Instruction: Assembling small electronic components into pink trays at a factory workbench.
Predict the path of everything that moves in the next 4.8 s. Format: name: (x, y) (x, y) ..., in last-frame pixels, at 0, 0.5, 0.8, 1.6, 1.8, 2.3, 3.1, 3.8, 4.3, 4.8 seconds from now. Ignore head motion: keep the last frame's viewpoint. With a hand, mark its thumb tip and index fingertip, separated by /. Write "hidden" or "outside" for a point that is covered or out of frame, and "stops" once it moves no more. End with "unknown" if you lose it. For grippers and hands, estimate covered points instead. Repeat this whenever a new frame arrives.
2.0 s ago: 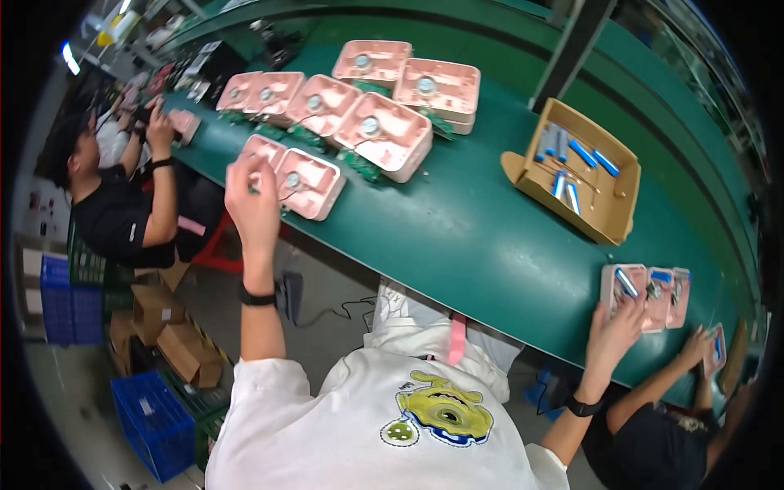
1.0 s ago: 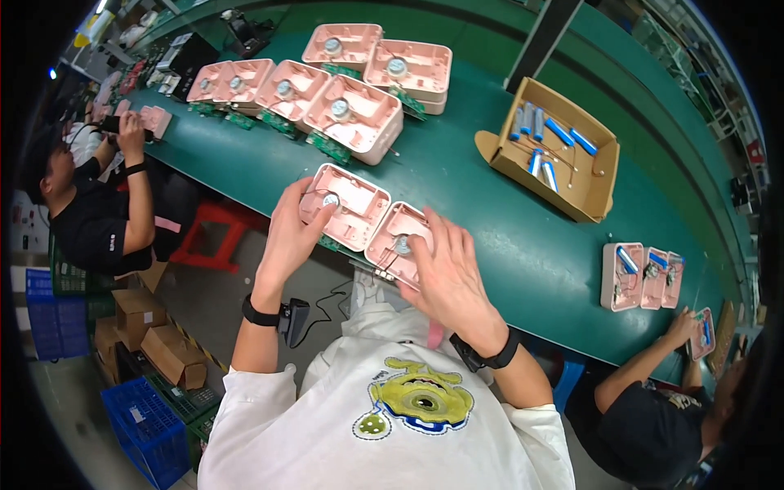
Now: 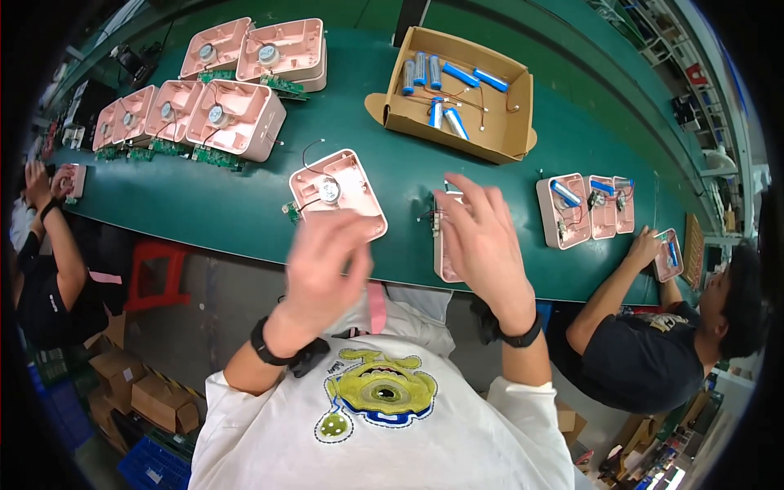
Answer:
pink tray with speaker and circuit board: (450, 235) (467, 238) (472, 235) (459, 241) (458, 238) (459, 240) (474, 243) stops
blue battery with wire lead: (408, 77) (408, 77) (408, 77) (408, 77) (408, 77) (408, 77) (408, 77) (531, 136) (555, 201) (513, 225)
left hand: (353, 235)/(365, 205) (426, 228)/(456, 183) (434, 213)/(446, 192) (447, 211)/(452, 199) (446, 213)/(452, 202) (450, 217)/(457, 205) (453, 221)/(458, 208) (450, 219)/(455, 205) (447, 213)/(449, 198) (448, 209)/(447, 197)
right hand: (444, 229)/(446, 208) (478, 205)/(478, 198) (506, 201)/(502, 195) (472, 217)/(470, 220) (469, 216)/(467, 218) (468, 216)/(466, 220) (470, 106)/(468, 103) (538, 89)/(532, 81) (555, 164)/(553, 155) (513, 197)/(512, 195)

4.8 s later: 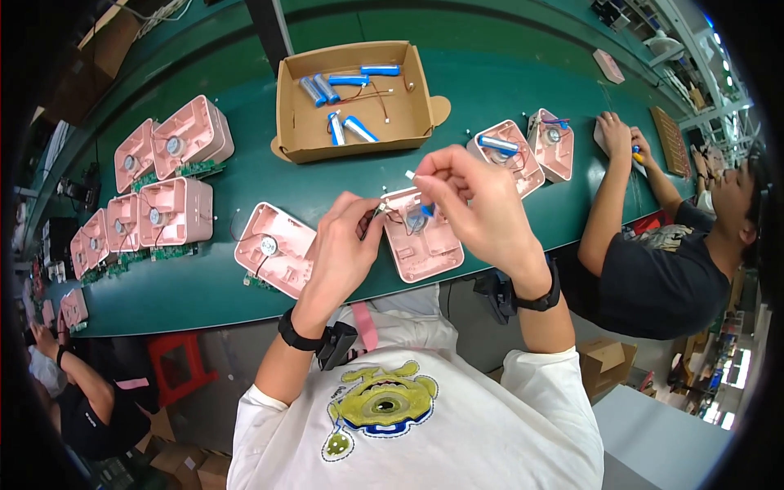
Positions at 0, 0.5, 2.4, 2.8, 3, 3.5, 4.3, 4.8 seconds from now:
pink tray with speaker and circuit board: (423, 233) (413, 240) (494, 137) (496, 127) stops
pink tray with speaker and circuit board: (277, 250) (277, 250) (292, 245) (331, 242) (350, 247) stops
blue battery with wire lead: (420, 216) (402, 225) hidden (503, 109) stops
left hand: (381, 216)/(377, 204) (388, 218)/(384, 204) (264, 261)/(233, 241) (301, 238)/(283, 206) (322, 236)/(307, 201) (326, 240)/(317, 226) (325, 244)/(317, 232) (325, 247)/(320, 234)
right hand: (421, 182)/(421, 181) (408, 210)/(410, 207) (486, 162)/(489, 115) (458, 149)/(471, 120) (342, 205)/(353, 187) (361, 190)/(352, 190) (342, 230)/(343, 225) (343, 234)/(347, 231)

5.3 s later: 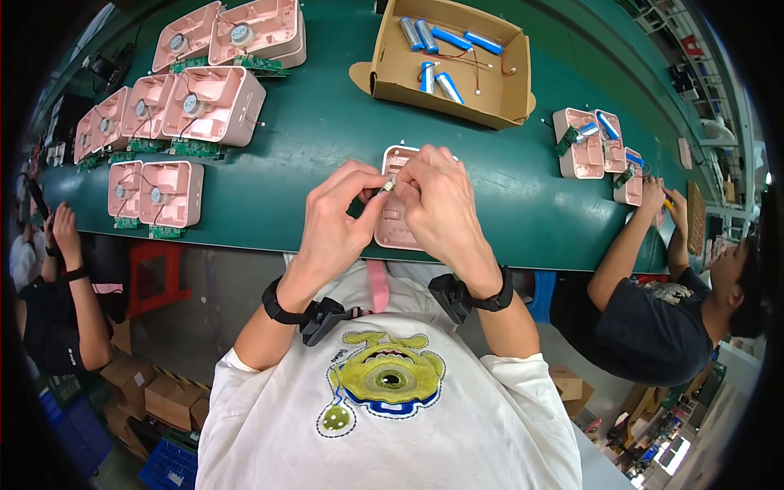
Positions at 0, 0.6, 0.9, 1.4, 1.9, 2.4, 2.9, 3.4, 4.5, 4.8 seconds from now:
pink tray with speaker and circuit board: (407, 198) (416, 200) (416, 199) (414, 201) (415, 197) (414, 200) (413, 200) (414, 199) (409, 190) (431, 188)
blue battery with wire lead: (428, 78) (428, 78) (428, 80) (509, 84) (451, 133) (443, 183) (432, 204) (422, 222) (436, 190) hidden
left hand: (381, 197)/(381, 181) (376, 186)/(373, 172) (370, 188)/(370, 175) (374, 189)/(371, 176) (377, 188)/(374, 175) (380, 191)/(377, 177) (384, 188)/(382, 176) (384, 185)/(383, 174) (376, 218)/(388, 206) (360, 198)/(369, 197)
right hand: (405, 182)/(406, 185) (432, 73)/(441, 79) (430, 52)/(438, 52) (540, 30)/(531, 11) (501, 106)/(485, 95) (444, 145)/(437, 142) (405, 182)/(408, 173) (406, 184)/(408, 186) (388, 247)/(432, 185) (421, 237)/(458, 180)

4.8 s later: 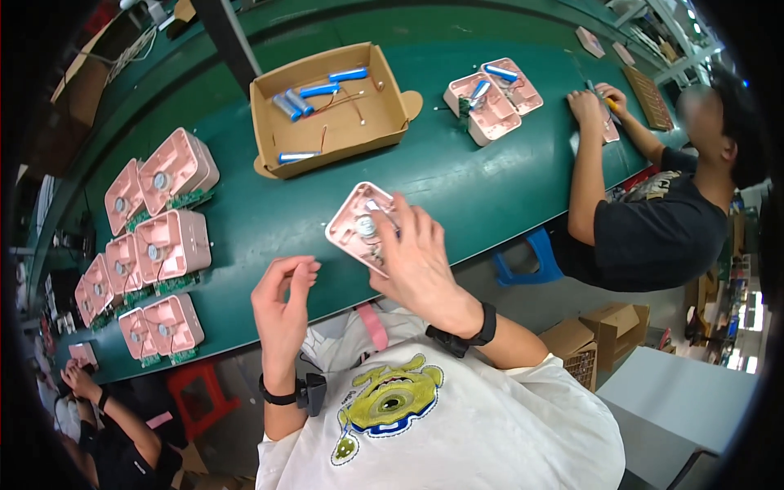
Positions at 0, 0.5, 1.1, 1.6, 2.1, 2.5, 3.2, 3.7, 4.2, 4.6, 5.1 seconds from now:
pink tray with speaker and circuit board: (366, 227) (444, 132) (464, 105) stops
pink tray with speaker and circuit board: (174, 325) (174, 325) (174, 325) (176, 323) (266, 312) (330, 271) (374, 226) stops
pink tray with speaker and circuit board: (138, 333) (138, 333) (138, 333) (138, 338) (199, 334) (248, 281) (253, 273) stops
left hand: (305, 268)/(313, 263) (271, 274)/(278, 269) (131, 341)/(123, 344) (162, 335)/(161, 339) (238, 333)/(233, 334) (294, 286)/(288, 288) (355, 266)/(331, 246) (351, 237)/(334, 223) (350, 233)/(335, 220) (346, 231)/(335, 218) (353, 235)/(341, 222)
right hand: (380, 271)/(381, 209) (439, 167)/(463, 117) (453, 116)/(471, 73) (325, 253)/(313, 221) (323, 331)/(275, 285) (364, 296)/(343, 237) (393, 242)/(407, 187) (380, 166)/(367, 167) (387, 196)/(375, 198) (367, 225)/(365, 225) (372, 253)/(372, 257)

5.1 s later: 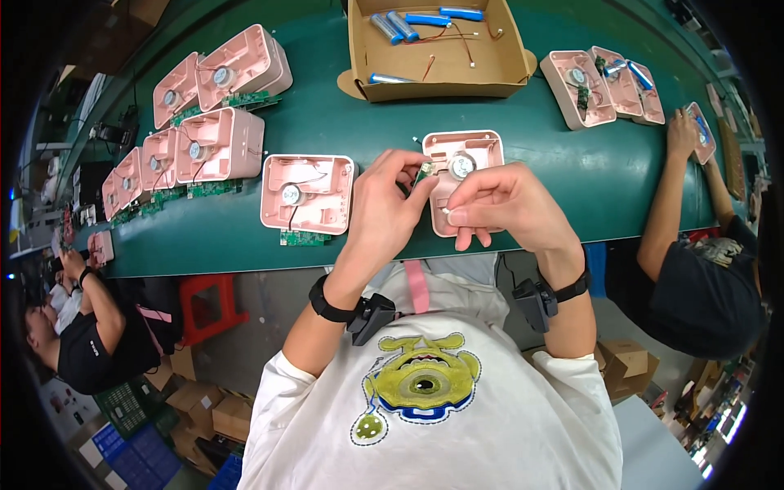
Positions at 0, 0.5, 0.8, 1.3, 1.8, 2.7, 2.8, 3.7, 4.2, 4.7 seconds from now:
blue battery with wire lead: (387, 28) (387, 28) (387, 28) (387, 28) (387, 28) (471, 65) (475, 68) (472, 139) (481, 146) hidden
left hand: (429, 184)/(418, 166) (429, 184)/(423, 168) (432, 184)/(425, 168) (432, 188)/(426, 169) (431, 188)/(425, 169) (433, 195)/(427, 176) (430, 192)/(423, 174) (435, 188)/(429, 168) (440, 188)/(434, 168) (445, 181)/(437, 165)
right hand: (451, 210)/(449, 215) (452, 176)/(454, 171) (452, 174)/(452, 170) (449, 174)/(451, 173) (470, 123)/(468, 112) outside (501, 19)/(475, 8) (498, 106)/(481, 92) (500, 117)/(483, 106) (464, 174)/(462, 155)

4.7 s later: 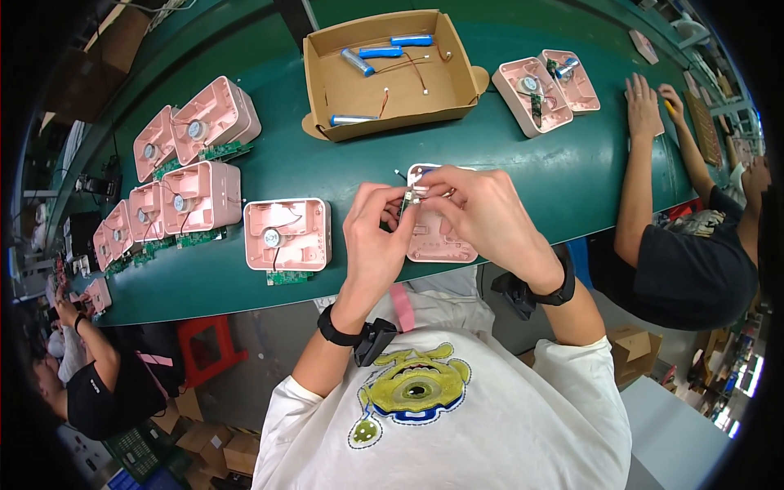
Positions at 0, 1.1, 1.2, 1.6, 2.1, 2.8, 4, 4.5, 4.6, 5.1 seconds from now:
pink tray with speaker and circuit board: (440, 216) (441, 217) (441, 216) (442, 214) (445, 216) (447, 215) (508, 120) (521, 126) stops
pink tray with speaker and circuit board: (287, 234) (287, 234) (287, 234) (287, 234) (287, 234) (287, 234) (287, 234) (345, 220) (361, 212) (381, 222)
blue battery with wire lead: hidden (425, 177) (424, 177) (422, 180) hidden hidden (498, 100) stops
left hand: (415, 206)/(406, 192) (418, 206)/(408, 196) (418, 206)/(407, 197) (419, 207)/(411, 198) (415, 202)/(408, 193) (416, 206)/(410, 195) (250, 254)/(233, 239) (305, 215)/(298, 203) (321, 200)/(314, 190) (353, 217)/(338, 210)
right hand: (431, 199)/(427, 181) (428, 191)/(436, 190) (430, 193)/(435, 193) (431, 194)/(431, 193) (433, 195)/(434, 191) (431, 193)/(435, 189) (500, 149)/(513, 108) (420, 173)/(418, 143) (402, 192)/(401, 171) (407, 207)/(413, 198)

